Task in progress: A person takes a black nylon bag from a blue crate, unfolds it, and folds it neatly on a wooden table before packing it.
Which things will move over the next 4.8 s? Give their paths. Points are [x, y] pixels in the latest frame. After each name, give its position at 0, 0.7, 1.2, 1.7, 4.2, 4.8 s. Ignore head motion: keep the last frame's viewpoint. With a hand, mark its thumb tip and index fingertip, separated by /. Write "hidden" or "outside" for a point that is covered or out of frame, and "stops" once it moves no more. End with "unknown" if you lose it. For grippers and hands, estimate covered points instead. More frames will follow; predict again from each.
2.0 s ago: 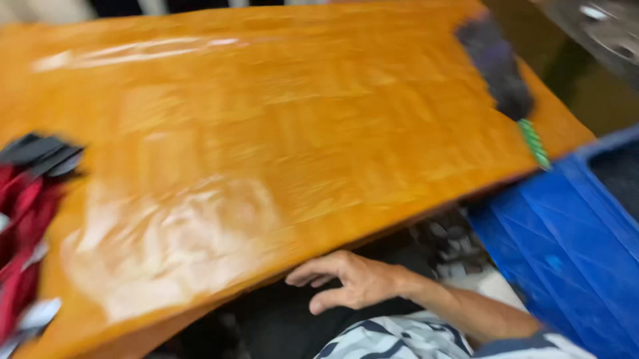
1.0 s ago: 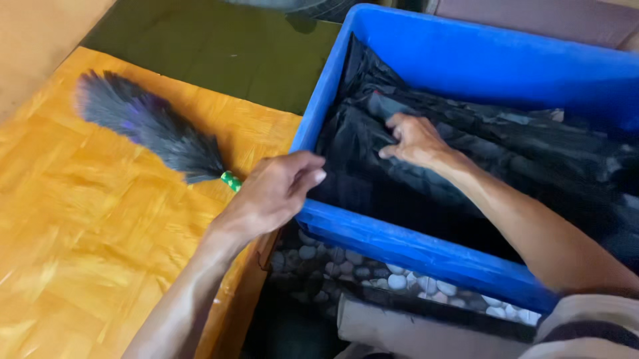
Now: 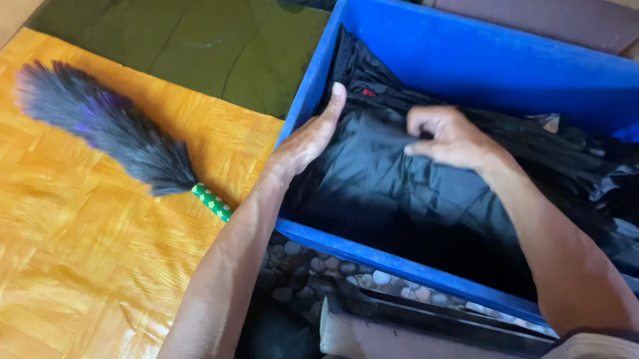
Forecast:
black nylon bag with reflective stripe: [434, 189] [445, 172] [472, 165] [499, 136] outside outside
left hand: [341, 81]/[337, 113] [369, 162]/[346, 141] [358, 135]/[355, 127] [385, 100]/[378, 90] outside outside
right hand: [407, 156]/[410, 146] [448, 97]/[463, 85] [375, 187]/[385, 120] [464, 181]/[465, 166] [39, 339]/[6, 299] [79, 172]/[78, 170]

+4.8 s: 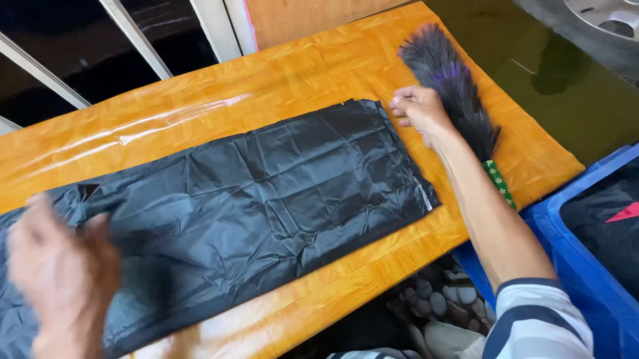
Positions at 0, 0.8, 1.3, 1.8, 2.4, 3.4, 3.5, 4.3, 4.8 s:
black nylon bag with reflective stripe: [205, 227] [196, 204] [202, 205] [208, 206] [206, 203] [228, 204] [222, 208] [200, 203] [202, 220]
left hand: [86, 231]/[33, 219] [323, 115]/[321, 113] [332, 125]/[331, 117] [323, 117]/[328, 119] [324, 115]/[327, 121] [343, 127]/[325, 88] [339, 125]/[319, 89] [313, 165]/[341, 162] [347, 154]/[345, 126]
right hand: [397, 100]/[396, 98] [371, 106]/[369, 82] [367, 89]/[367, 86] [368, 104]/[366, 98] [352, 93]/[349, 85] [383, 107]/[381, 113] [393, 145]/[399, 126] [404, 203]/[410, 166] [355, 108]/[352, 93]

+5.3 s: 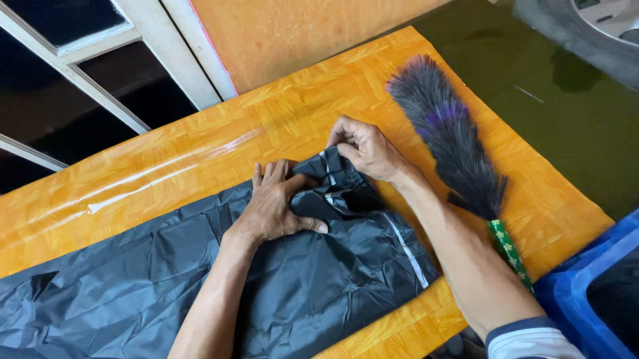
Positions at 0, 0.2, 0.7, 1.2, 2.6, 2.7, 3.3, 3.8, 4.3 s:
black nylon bag with reflective stripe: [180, 284] [177, 284] [180, 289] [183, 284] [182, 287] [179, 288] [208, 288] [233, 284] [234, 273]
left hand: [324, 233]/[315, 189] [323, 235]/[312, 190] [321, 233]/[313, 175] [325, 235]/[312, 170] [324, 234]/[310, 171] [325, 233]/[309, 168] [274, 163]/[266, 165] [99, 282]/[80, 277] [70, 268]/[52, 286]
right hand: [340, 146]/[332, 144] [330, 157]/[317, 151] [341, 168]/[335, 157] [333, 147]/[327, 151] [333, 142]/[332, 150] [336, 140]/[333, 147] [294, 178]/[292, 163] [314, 173]/[326, 159] [326, 152]/[343, 153]

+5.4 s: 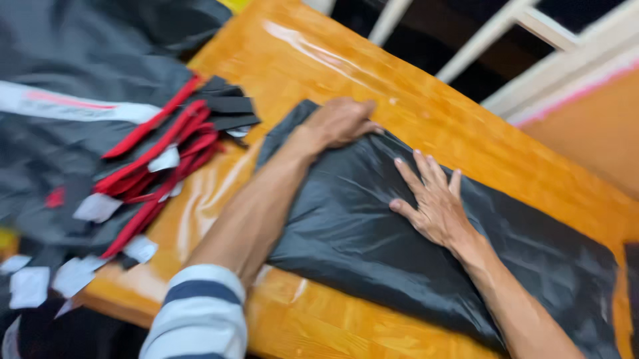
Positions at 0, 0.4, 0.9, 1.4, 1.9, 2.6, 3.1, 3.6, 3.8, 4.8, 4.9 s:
black nylon bag with reflective stripe: [424, 234] [385, 231] [410, 235] [435, 246] [452, 254] [433, 251] [431, 253] [442, 254] [454, 260] [443, 250] [444, 249]
left hand: [379, 130]/[363, 121] [360, 126]/[336, 120] [372, 135]/[386, 109] [393, 227]/[375, 165] [391, 224]/[369, 161] [301, 238]/[308, 249] [235, 203]/[228, 201] [278, 246]/[269, 245] [276, 241]/[259, 247] [241, 242]/[218, 220] [239, 241]/[215, 218]
right hand: [391, 201]/[400, 160] [496, 226]/[507, 195] [517, 233]/[525, 209] unknown

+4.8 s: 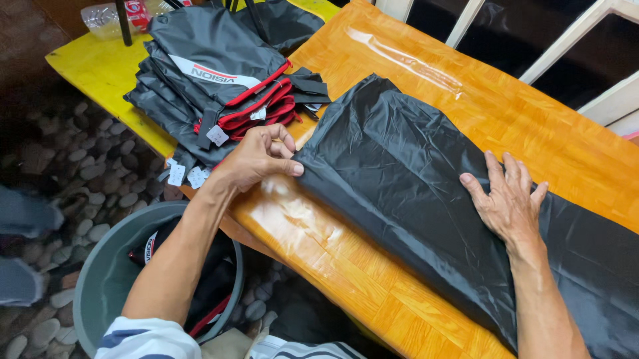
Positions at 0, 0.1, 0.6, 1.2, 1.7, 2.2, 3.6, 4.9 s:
black nylon bag with reflective stripe: [484, 234] [487, 234] [504, 243] [519, 252] [521, 257] [500, 247] [495, 242] [479, 252]
left hand: [304, 171]/[293, 152] [303, 171]/[292, 151] [317, 152]/[307, 139] [418, 136]/[423, 104] [433, 151]/[410, 110] [480, 184]/[483, 137] [435, 137]/[417, 101] [415, 155]/[433, 114]
right hand: [465, 176]/[487, 155] [465, 176]/[487, 155] [469, 171]/[491, 153] [470, 175]/[493, 156] [474, 177]/[495, 158] [475, 178]/[502, 159] outside outside

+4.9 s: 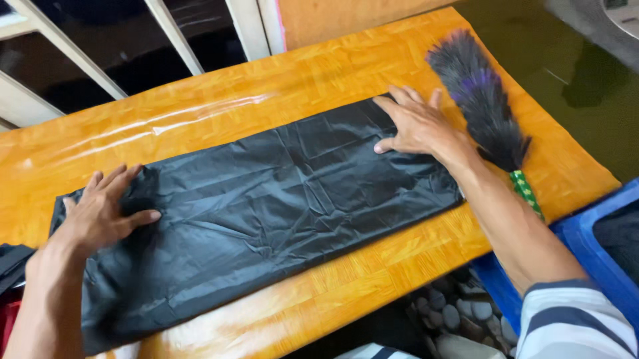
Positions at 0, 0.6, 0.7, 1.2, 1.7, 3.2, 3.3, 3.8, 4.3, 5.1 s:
black nylon bag with reflective stripe: [270, 214] [250, 193] [222, 145] [256, 208] [264, 194] [307, 166] [307, 165] [292, 176] [270, 204] [260, 208]
left hand: [156, 208]/[137, 167] [108, 209]/[110, 189] [54, 209]/[43, 194] [145, 307]/[149, 288] [284, 271]/[278, 214] [282, 273]/[269, 216] [286, 271]/[268, 215] [292, 272]/[283, 213] [293, 267]/[275, 212] [166, 239]/[158, 216]
right hand: [373, 145]/[380, 99] [377, 110]/[368, 96] [387, 82]/[391, 52] [429, 189]/[422, 197] [426, 225]/[411, 208] [472, 168]/[458, 167] [467, 173]/[454, 171] [461, 199]/[458, 192] [350, 222]/[349, 195] [339, 239]/[324, 184]

